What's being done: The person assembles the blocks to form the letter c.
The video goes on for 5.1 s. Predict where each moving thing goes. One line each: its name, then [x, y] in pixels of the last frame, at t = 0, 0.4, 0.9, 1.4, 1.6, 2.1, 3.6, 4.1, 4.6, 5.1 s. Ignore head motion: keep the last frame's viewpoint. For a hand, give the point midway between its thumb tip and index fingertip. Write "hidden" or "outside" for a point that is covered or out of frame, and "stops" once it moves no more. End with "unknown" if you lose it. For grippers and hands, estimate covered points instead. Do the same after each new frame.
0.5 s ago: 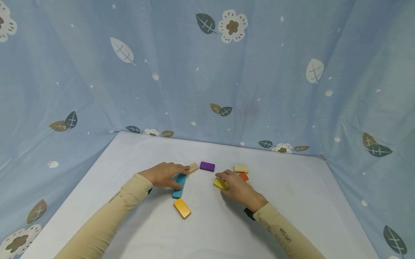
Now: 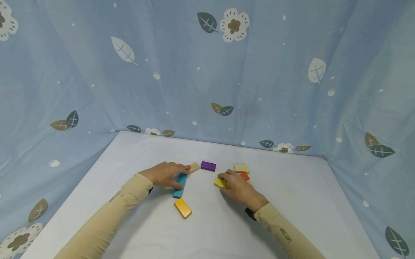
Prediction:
yellow rectangular block: [221, 183] [220, 179] [215, 179] [206, 193] [203, 201] [202, 215] stops
right hand: [217, 186] [215, 182] [211, 182] [201, 197] [198, 204] [196, 220] [194, 215] [204, 210] [224, 200] [236, 193]

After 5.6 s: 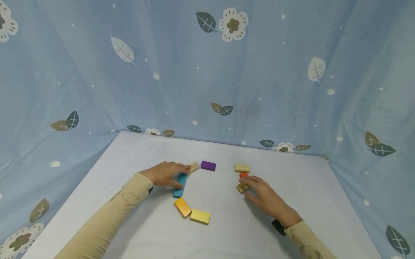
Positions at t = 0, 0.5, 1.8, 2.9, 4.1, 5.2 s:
striped natural wood block: [243, 187] [243, 187] [241, 189] [241, 192] [240, 192] [229, 168]
right hand: [242, 190] [242, 190] [241, 192] [240, 195] [238, 193] [226, 168]

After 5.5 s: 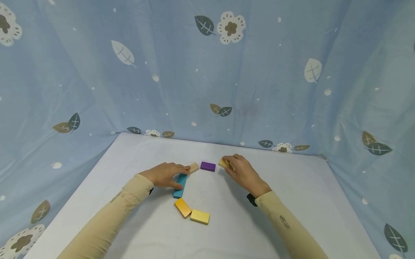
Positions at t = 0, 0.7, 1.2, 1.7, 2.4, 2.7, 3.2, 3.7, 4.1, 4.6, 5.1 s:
striped natural wood block: [225, 165] [221, 171] stops
right hand: [222, 165] [219, 174] [218, 173] [218, 173] [218, 174] [217, 175] [217, 174] [218, 173] [218, 173] [223, 170] [222, 177]

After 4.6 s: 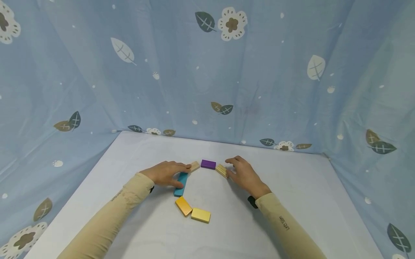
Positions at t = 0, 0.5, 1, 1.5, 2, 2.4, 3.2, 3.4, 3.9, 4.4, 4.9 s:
pale natural wood block: [244, 167] [244, 167] [244, 167] [244, 167] [241, 167] [240, 167] [240, 162] [239, 163] [237, 167] [229, 179] [224, 194]
right hand: [224, 168] [223, 176] [224, 173] [236, 165] [236, 169] [236, 168] [236, 164] [235, 165] [232, 171] [225, 183] [220, 198]

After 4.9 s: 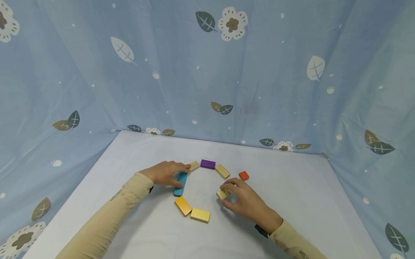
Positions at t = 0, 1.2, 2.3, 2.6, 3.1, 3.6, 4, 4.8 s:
pale natural wood block: [224, 194] [220, 209] stops
right hand: [220, 198] [217, 213] [215, 215] [218, 208] [226, 198] [238, 184] [244, 177] [243, 178]

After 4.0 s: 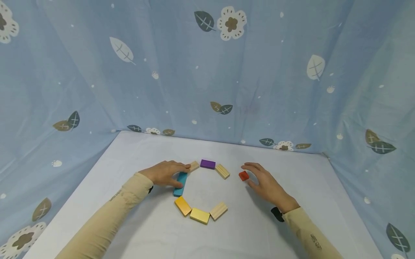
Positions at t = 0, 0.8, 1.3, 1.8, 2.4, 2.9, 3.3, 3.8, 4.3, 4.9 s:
small red square block: [244, 176] [244, 176] [244, 177] [245, 176] [246, 176] [241, 181] [233, 186] [226, 196] stops
right hand: [244, 177] [242, 178] [242, 178] [244, 178] [245, 179] [239, 183] [231, 189] [224, 199] [224, 201] [231, 188]

